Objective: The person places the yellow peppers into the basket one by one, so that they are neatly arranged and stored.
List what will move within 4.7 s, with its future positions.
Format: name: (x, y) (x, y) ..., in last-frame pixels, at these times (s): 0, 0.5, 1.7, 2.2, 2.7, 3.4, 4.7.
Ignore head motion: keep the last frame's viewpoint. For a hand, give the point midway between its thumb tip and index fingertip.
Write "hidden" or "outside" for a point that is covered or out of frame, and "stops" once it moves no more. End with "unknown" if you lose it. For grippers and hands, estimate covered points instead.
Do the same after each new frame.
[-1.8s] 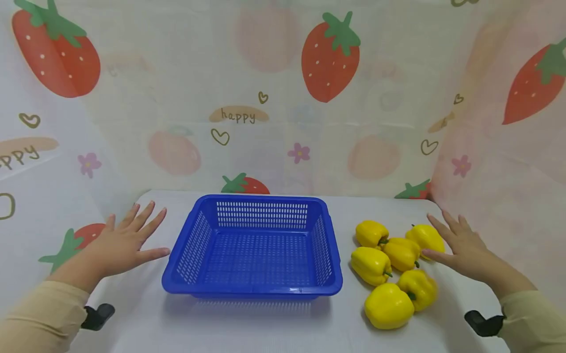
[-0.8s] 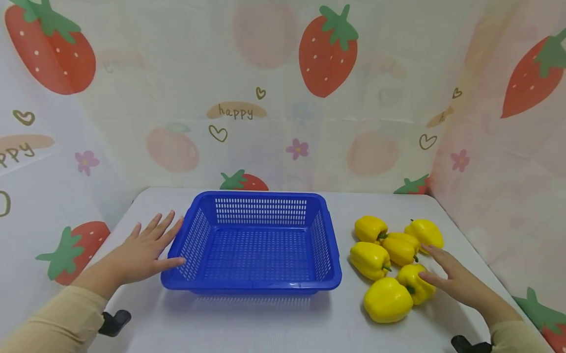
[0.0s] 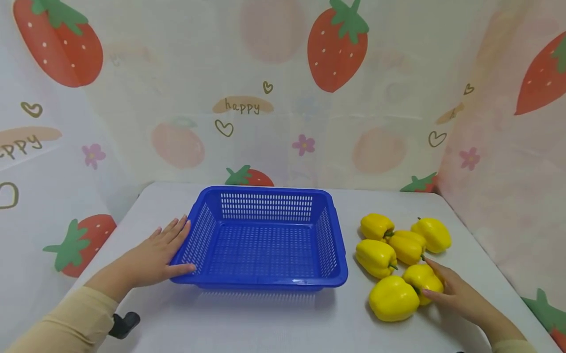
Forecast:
yellow bell pepper: (424, 281) (425, 281) (429, 278) (434, 270) (426, 257) (395, 239) (322, 213)
right hand: (410, 266) (412, 267) (419, 267) (427, 260) (419, 248) (387, 231) (319, 206)

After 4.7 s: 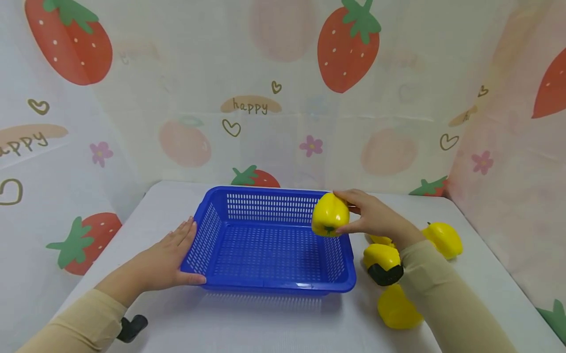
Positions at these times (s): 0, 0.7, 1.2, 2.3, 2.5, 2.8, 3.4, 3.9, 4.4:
yellow bell pepper: (330, 216) (290, 213) (267, 220) (241, 225) stops
right hand: (327, 208) (287, 207) (267, 212) (242, 218) (242, 219) (243, 221) (243, 224) (243, 220) (245, 216)

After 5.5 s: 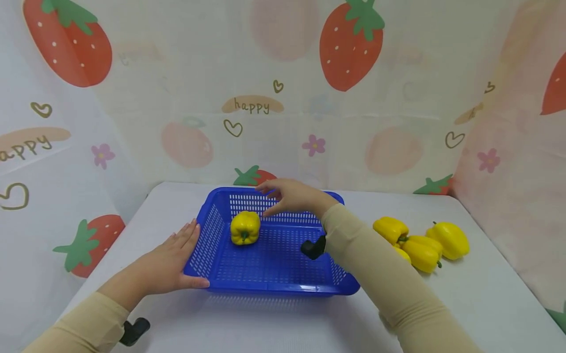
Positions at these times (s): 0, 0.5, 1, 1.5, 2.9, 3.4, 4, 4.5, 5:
yellow bell pepper: (411, 306) (411, 306) (411, 306) (411, 306) (411, 306) (411, 306) (414, 313) (393, 313) (394, 318)
right hand: (257, 202) (277, 198) (311, 198) (347, 209) (396, 263) (397, 274) (395, 286) (380, 282) (376, 284)

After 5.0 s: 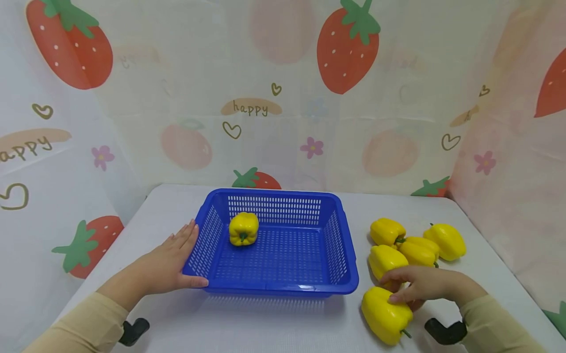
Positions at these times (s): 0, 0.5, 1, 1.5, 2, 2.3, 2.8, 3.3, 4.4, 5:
yellow bell pepper: (386, 315) (385, 315) (386, 317) (386, 317) (388, 306) (393, 290) (395, 269) (393, 254) (359, 230) (332, 219)
right hand: (372, 284) (374, 290) (371, 291) (374, 293) (377, 285) (384, 271) (388, 254) (386, 243) (354, 219) (327, 210)

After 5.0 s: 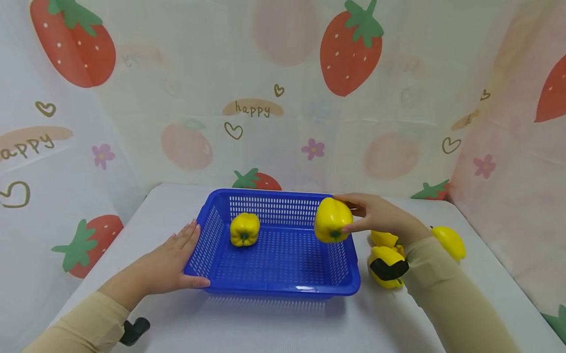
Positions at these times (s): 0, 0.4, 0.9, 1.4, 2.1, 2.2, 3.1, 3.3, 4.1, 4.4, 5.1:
yellow bell pepper: (333, 221) (313, 216) (294, 217) (278, 220) (275, 227) (274, 229) stops
right hand: (329, 211) (310, 207) (291, 208) (276, 211) (271, 217) (270, 220) (272, 222) (272, 222) (274, 212) (275, 208) (290, 201)

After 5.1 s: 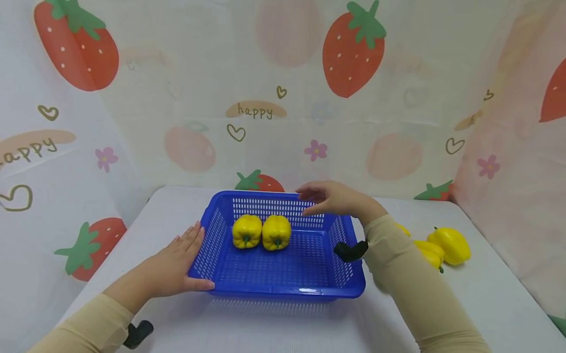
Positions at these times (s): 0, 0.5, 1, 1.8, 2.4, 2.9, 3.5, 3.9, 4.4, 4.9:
yellow bell pepper: (394, 266) (394, 266) (394, 266) (394, 266) (394, 266) (391, 269) (393, 273) stops
right hand: (294, 203) (315, 206) (337, 215) (366, 229) (378, 243) (379, 250) (381, 255) (382, 257) stops

